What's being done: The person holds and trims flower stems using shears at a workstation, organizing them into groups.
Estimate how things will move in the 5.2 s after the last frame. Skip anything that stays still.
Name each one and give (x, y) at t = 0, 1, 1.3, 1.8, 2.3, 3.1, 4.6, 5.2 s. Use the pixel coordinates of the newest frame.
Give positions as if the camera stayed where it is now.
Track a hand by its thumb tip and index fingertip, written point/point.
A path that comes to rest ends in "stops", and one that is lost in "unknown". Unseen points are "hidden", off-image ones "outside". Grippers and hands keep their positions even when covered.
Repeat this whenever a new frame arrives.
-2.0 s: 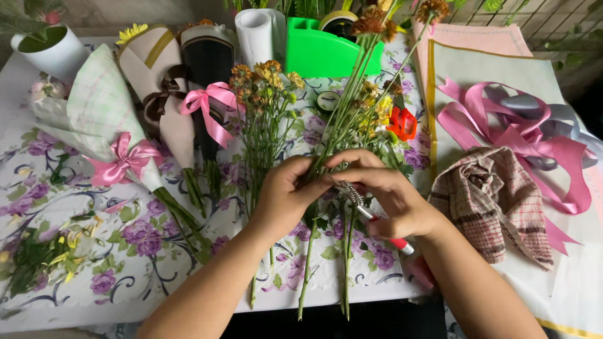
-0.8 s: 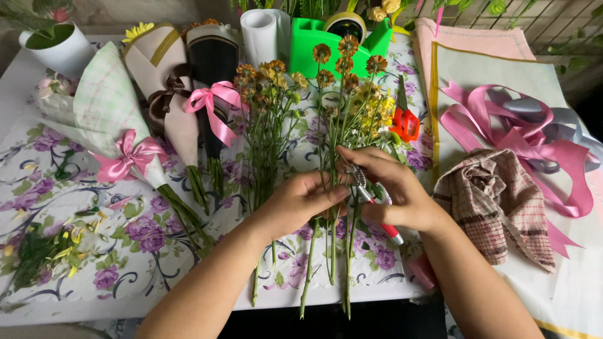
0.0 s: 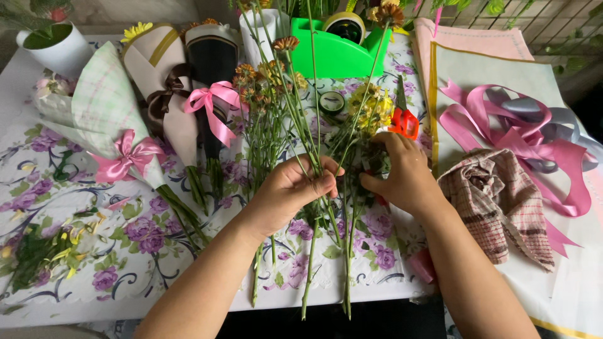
red-handled pruning shears: (379, 196) (378, 149) (382, 130) (375, 133) (386, 129) (378, 150) (393, 157) (396, 156)
bunch of rust-orange chrysanthemum stems: (309, 132) (295, 125) (298, 121) (317, 105) (332, 124) (360, 139) (388, 151) (387, 151)
left hand: (330, 181)/(338, 174) (325, 176)/(328, 161) (312, 165)/(322, 147) (305, 152)/(322, 148) (323, 180)/(322, 187) (319, 192)/(307, 221) (337, 219)/(323, 241) (337, 221)/(323, 242)
right hand: (361, 180)/(375, 141) (371, 183)/(395, 140) (370, 171)/(402, 111) (371, 165)/(402, 106) (380, 156)/(418, 103) (366, 149)/(402, 120) (375, 157)/(409, 139) (376, 151)/(408, 141)

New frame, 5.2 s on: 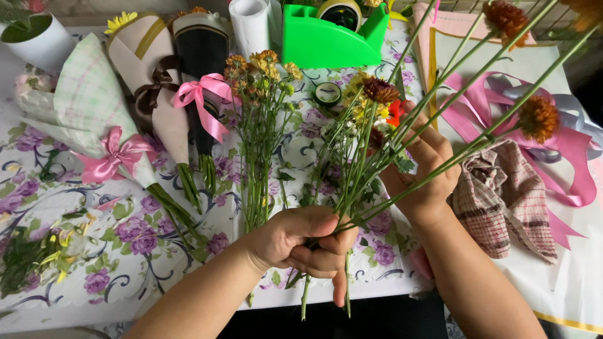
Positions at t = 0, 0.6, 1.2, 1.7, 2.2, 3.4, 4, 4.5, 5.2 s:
red-handled pruning shears: (394, 151) (398, 146) (431, 96) (363, 141) (363, 136) (354, 138) (351, 137) (345, 137) (352, 136)
bunch of rust-orange chrysanthemum stems: (384, 146) (382, 147) (304, 103) (324, 100) (303, 83) (294, 95) (292, 92) (282, 93) (276, 94)
left hand: (332, 221)/(318, 243) (331, 219)/(316, 243) (309, 157)/(324, 157) (293, 151)/(310, 128) (297, 147)/(296, 115) (299, 153)/(304, 132) (290, 157)/(306, 133) (288, 154)/(299, 131) (284, 150)/(298, 129)
right hand: (373, 145)/(406, 135) (395, 142)/(407, 135) (402, 132)/(454, 77) (356, 167)/(385, 114) (359, 160)/(391, 108) (356, 155)/(382, 113) (355, 154)/(372, 123) (347, 164)/(369, 126) (356, 152)/(373, 129)

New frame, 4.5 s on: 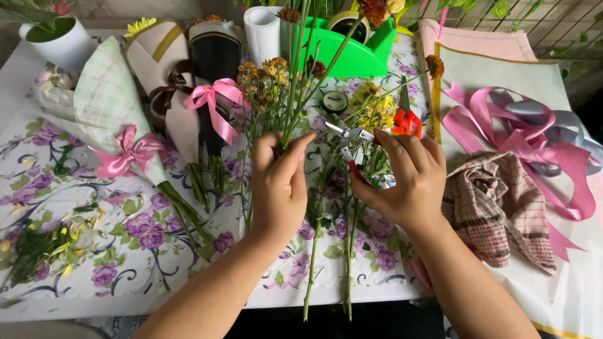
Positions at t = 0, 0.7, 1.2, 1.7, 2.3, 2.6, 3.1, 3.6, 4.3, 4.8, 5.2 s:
red-handled pruning shears: (353, 143) (360, 142) (397, 120) (381, 130) (356, 156) (351, 158) (356, 155) (347, 159) (352, 161) (389, 128) (402, 123)
bunch of rust-orange chrysanthemum stems: (295, 99) (288, 100) (302, 100) (315, 109) (318, 115) (336, 120) (328, 115) (331, 116) (325, 115) (328, 117) (342, 114)
left hand: (298, 157)/(310, 135) (295, 152)/(309, 134) (302, 154)/(311, 129) (323, 167)/(311, 128) (304, 160)/(322, 124) (314, 170)/(333, 155) (327, 170)/(327, 154) (327, 168)/(327, 150) (318, 161)/(321, 153) (316, 162)/(328, 149) (322, 170)/(332, 154)
right hand: (354, 169)/(377, 133) (363, 158)/(381, 136) (377, 151)/(431, 105) (366, 160)/(413, 108) (353, 181)/(377, 131) (348, 184)/(373, 130) (350, 183)/(378, 128) (344, 187)/(368, 132) (354, 175)/(363, 144) (372, 158)/(420, 108) (374, 156)/(438, 105)

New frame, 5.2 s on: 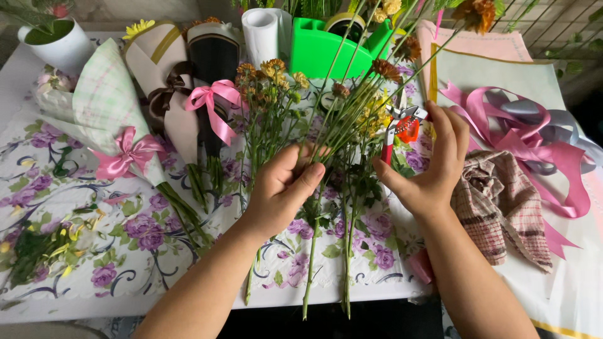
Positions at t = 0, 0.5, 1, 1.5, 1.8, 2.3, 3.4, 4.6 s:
red-handled pruning shears: (398, 122) (399, 124) (410, 121) (433, 112) (459, 102) (404, 119) (401, 119) (363, 181)
bunch of rust-orange chrysanthemum stems: (337, 113) (338, 111) (245, 108) (262, 143) (261, 131) stops
pale yellow chrysanthemum stem: (318, 198) (318, 198) (318, 198) (318, 198) (318, 198) (314, 191) (318, 196) (274, 142)
left hand: (320, 169)/(329, 153) (325, 173)/(328, 158) (257, 129)/(267, 131) (271, 155)/(253, 191) (297, 156)/(279, 155) (316, 190)/(305, 197) (318, 179)/(310, 167) (284, 140)/(270, 100)
right hand: (371, 155)/(433, 104) (371, 154)/(436, 105) (377, 149)/(446, 103) (398, 142)/(467, 97) (418, 133)/(480, 98) (380, 156)/(426, 104) (378, 155)/(422, 106) (369, 203)/(351, 164)

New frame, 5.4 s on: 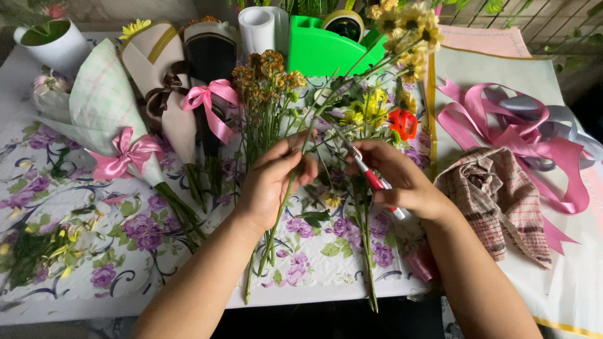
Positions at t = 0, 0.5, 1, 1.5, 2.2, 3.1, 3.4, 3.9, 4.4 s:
red-handled pruning shears: (369, 174) (345, 197) (362, 176) (360, 148) (351, 180) (361, 177) (363, 173) (358, 144) (352, 151)
pale yellow chrysanthemum stem: (306, 141) (301, 137) (318, 160) (289, 149) (280, 141) (276, 139) (292, 147) (303, 146) (303, 147)
left hand: (298, 152)/(314, 129) (295, 147)/(321, 134) (314, 169)/(322, 175) (295, 143)/(295, 163) (294, 145)/(288, 160) (285, 145)/(293, 145) (297, 147)/(304, 148) (308, 155)/(313, 161) (306, 156)/(311, 162)
right hand: (376, 204)/(350, 151) (369, 229)/(336, 171) (354, 182)/(369, 150) (366, 177)/(375, 121) (367, 215)/(344, 153) (377, 215)/(349, 151) (378, 218)/(359, 146) (357, 183)/(385, 120) (354, 179)/(375, 131)

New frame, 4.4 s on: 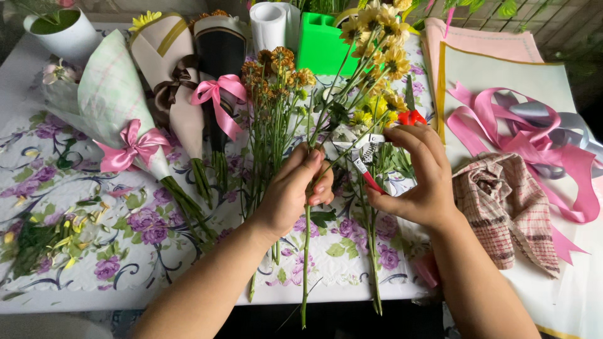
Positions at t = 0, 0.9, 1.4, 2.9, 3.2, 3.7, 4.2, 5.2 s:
red-handled pruning shears: (364, 153) (375, 142) (356, 150) (352, 153) (354, 154) (353, 157) (361, 153) (398, 133)
left hand: (316, 155)/(321, 162) (312, 152)/(318, 161) (316, 154)/(322, 163) (318, 153)/(334, 161) (319, 156)/(335, 163) (311, 151)/(331, 162) (309, 149)/(329, 160) (305, 149)/(326, 161)
right hand: (364, 181)/(388, 132) (368, 171)/(398, 123) (358, 179)/(378, 134) (354, 185)/(373, 137) (357, 180)/(374, 145) (356, 179)/(372, 143) (360, 177)/(377, 142) (400, 149)/(424, 112)

